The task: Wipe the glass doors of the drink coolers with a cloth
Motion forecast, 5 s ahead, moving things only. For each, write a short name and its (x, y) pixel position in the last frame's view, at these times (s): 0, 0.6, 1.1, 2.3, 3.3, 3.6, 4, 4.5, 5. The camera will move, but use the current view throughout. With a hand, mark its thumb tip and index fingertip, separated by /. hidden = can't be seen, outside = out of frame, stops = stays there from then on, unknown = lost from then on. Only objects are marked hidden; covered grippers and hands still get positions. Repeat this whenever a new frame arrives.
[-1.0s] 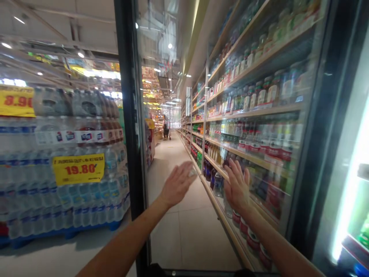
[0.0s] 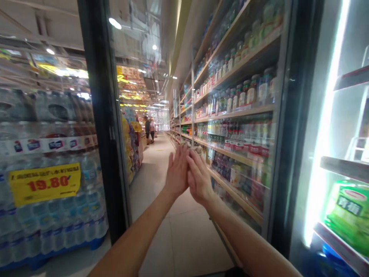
small white cleaning cloth: (193, 152) (214, 161) (198, 179) (253, 179) (220, 166) (248, 148) (238, 141) (186, 153) (127, 167)
left hand: (190, 167)/(188, 150) (177, 177)/(167, 159) (175, 182)/(170, 167) (175, 199)/(170, 184) (174, 200)/(170, 185) (170, 190)/(166, 176) (166, 186)/(160, 171) (156, 187)/(147, 170) (127, 187)/(116, 170)
right hand: (189, 174)/(186, 158) (211, 176)/(207, 164) (204, 192)/(196, 180) (244, 194)/(248, 181) (225, 179)/(218, 167) (237, 165)/(241, 150) (228, 161)/(230, 146) (187, 168)/(178, 156) (131, 185)/(125, 175)

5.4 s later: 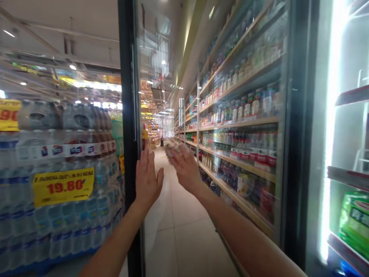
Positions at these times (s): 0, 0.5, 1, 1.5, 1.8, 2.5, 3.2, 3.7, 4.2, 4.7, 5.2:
small white cleaning cloth: (174, 151) (230, 141) (240, 136) (197, 120) (164, 126) (215, 113) (222, 128) (174, 105) (155, 145) (156, 210) (182, 176)
left hand: (161, 169)/(153, 152) (165, 159)/(154, 145) (180, 164)/(171, 148) (160, 163)/(153, 146) (148, 159)/(139, 143) (164, 149)/(158, 132) (174, 148)/(168, 133) (142, 161)/(135, 144) (140, 168)/(136, 150) (145, 202)/(146, 185) (164, 205)/(165, 188)
right hand: (183, 162)/(173, 152) (234, 155)/(228, 144) (234, 150)/(229, 137) (193, 142)/(189, 128) (164, 146)/(157, 136) (213, 130)/(204, 119) (227, 140)/(214, 130) (177, 129)/(167, 117) (166, 157)/(155, 152) (167, 212)/(157, 208) (191, 187)/(182, 182)

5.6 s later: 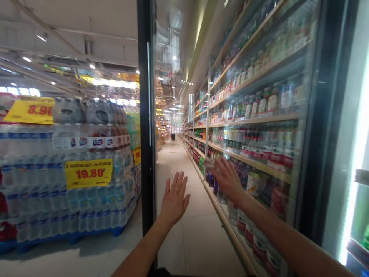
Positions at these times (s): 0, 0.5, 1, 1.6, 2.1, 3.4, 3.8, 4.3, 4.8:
small white cleaning cloth: (213, 165) (234, 166) (248, 187) (295, 177) (286, 171) (189, 196) (165, 197) (157, 158) (155, 139)
left hand: (188, 193)/(187, 178) (206, 190)/(205, 175) (223, 193)/(224, 178) (236, 199)/(237, 184) (219, 207)/(220, 191) (179, 209)/(180, 193) (160, 208)/(158, 191) (155, 192)/(151, 175) (160, 165)/(154, 148)
right hand: (217, 179)/(209, 173) (238, 179)/(230, 172) (253, 191)/(241, 182) (290, 193)/(294, 180) (278, 190)/(281, 176) (199, 200)/(188, 194) (171, 205)/(164, 198) (164, 172)/(158, 165) (160, 146)/(152, 139)

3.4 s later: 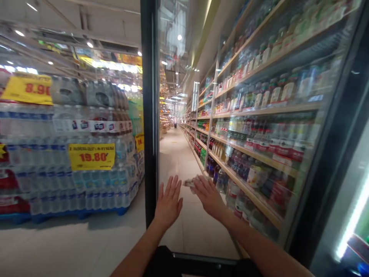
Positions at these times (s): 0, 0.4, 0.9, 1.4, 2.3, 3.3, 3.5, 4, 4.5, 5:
small white cleaning cloth: (191, 183) (167, 183) (159, 144) (157, 123) (276, 117) (302, 119) (233, 115) (196, 114) (167, 121) (195, 90)
left hand: (180, 195)/(182, 181) (161, 194)/(160, 177) (157, 178)/(152, 161) (162, 151)/(156, 132) (193, 139)/(183, 122) (194, 139)/(184, 123) (191, 140)/(184, 123) (181, 135)/(173, 118) (164, 126)/(153, 108) (167, 118)/(155, 101)
right hand: (201, 188)/(190, 182) (173, 191)/(165, 184) (166, 159)/(159, 151) (162, 132)/(154, 124) (262, 133)/(268, 117) (287, 130)/(298, 116) (237, 129)/(231, 113) (204, 127)/(195, 114) (178, 131)/(166, 122) (196, 107)/(187, 94)

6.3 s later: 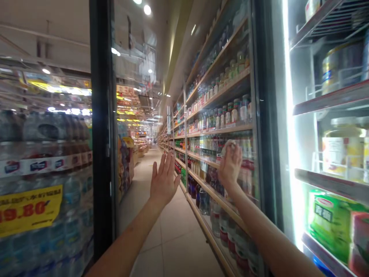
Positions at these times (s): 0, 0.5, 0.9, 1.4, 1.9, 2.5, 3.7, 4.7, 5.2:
small white cleaning cloth: (230, 147) (217, 156) (235, 157) (198, 159) (196, 170) (149, 139) (214, 143) (218, 182) (177, 166)
left hand: (178, 173)/(174, 157) (177, 183)/(172, 166) (170, 189)/(166, 172) (202, 173)/(205, 162) (198, 185)/(202, 176) (160, 145)/(160, 134) (217, 153)/(221, 146) (212, 184)/(219, 180) (176, 182)/(183, 173)
right hand: (224, 159)/(227, 145) (214, 168)/(214, 154) (226, 166)/(232, 152) (229, 169)/(235, 155) (225, 171)/(227, 158) (215, 165)/(217, 151) (246, 168)/(248, 155) (237, 175)/(238, 161) (213, 177)/(213, 163)

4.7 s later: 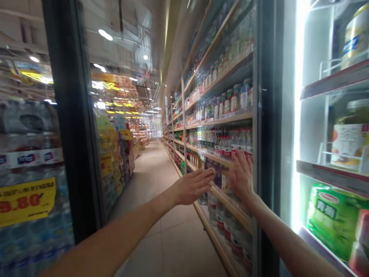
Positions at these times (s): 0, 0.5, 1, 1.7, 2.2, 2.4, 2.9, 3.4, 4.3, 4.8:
small white cleaning cloth: (210, 175) (165, 158) (139, 174) (149, 150) (200, 162) (173, 116) (217, 149) (242, 159) (239, 140) (220, 146)
left hand: (203, 178)/(211, 174) (163, 175)/(172, 166) (136, 192)/(144, 182) (157, 167)/(160, 155) (195, 169)/(201, 163) (186, 137)/(189, 126) (217, 158)/(222, 151) (238, 169)/(243, 165) (153, 167)/(137, 148) (155, 171)/(140, 152)
right hand: (231, 168)/(233, 153) (205, 170)/(204, 155) (195, 174)/(191, 158) (226, 168)/(228, 152) (237, 162)/(237, 147) (238, 161)/(238, 147) (245, 161)/(245, 147) (253, 168)/(253, 152) (228, 153)/(235, 138) (214, 156)/(220, 141)

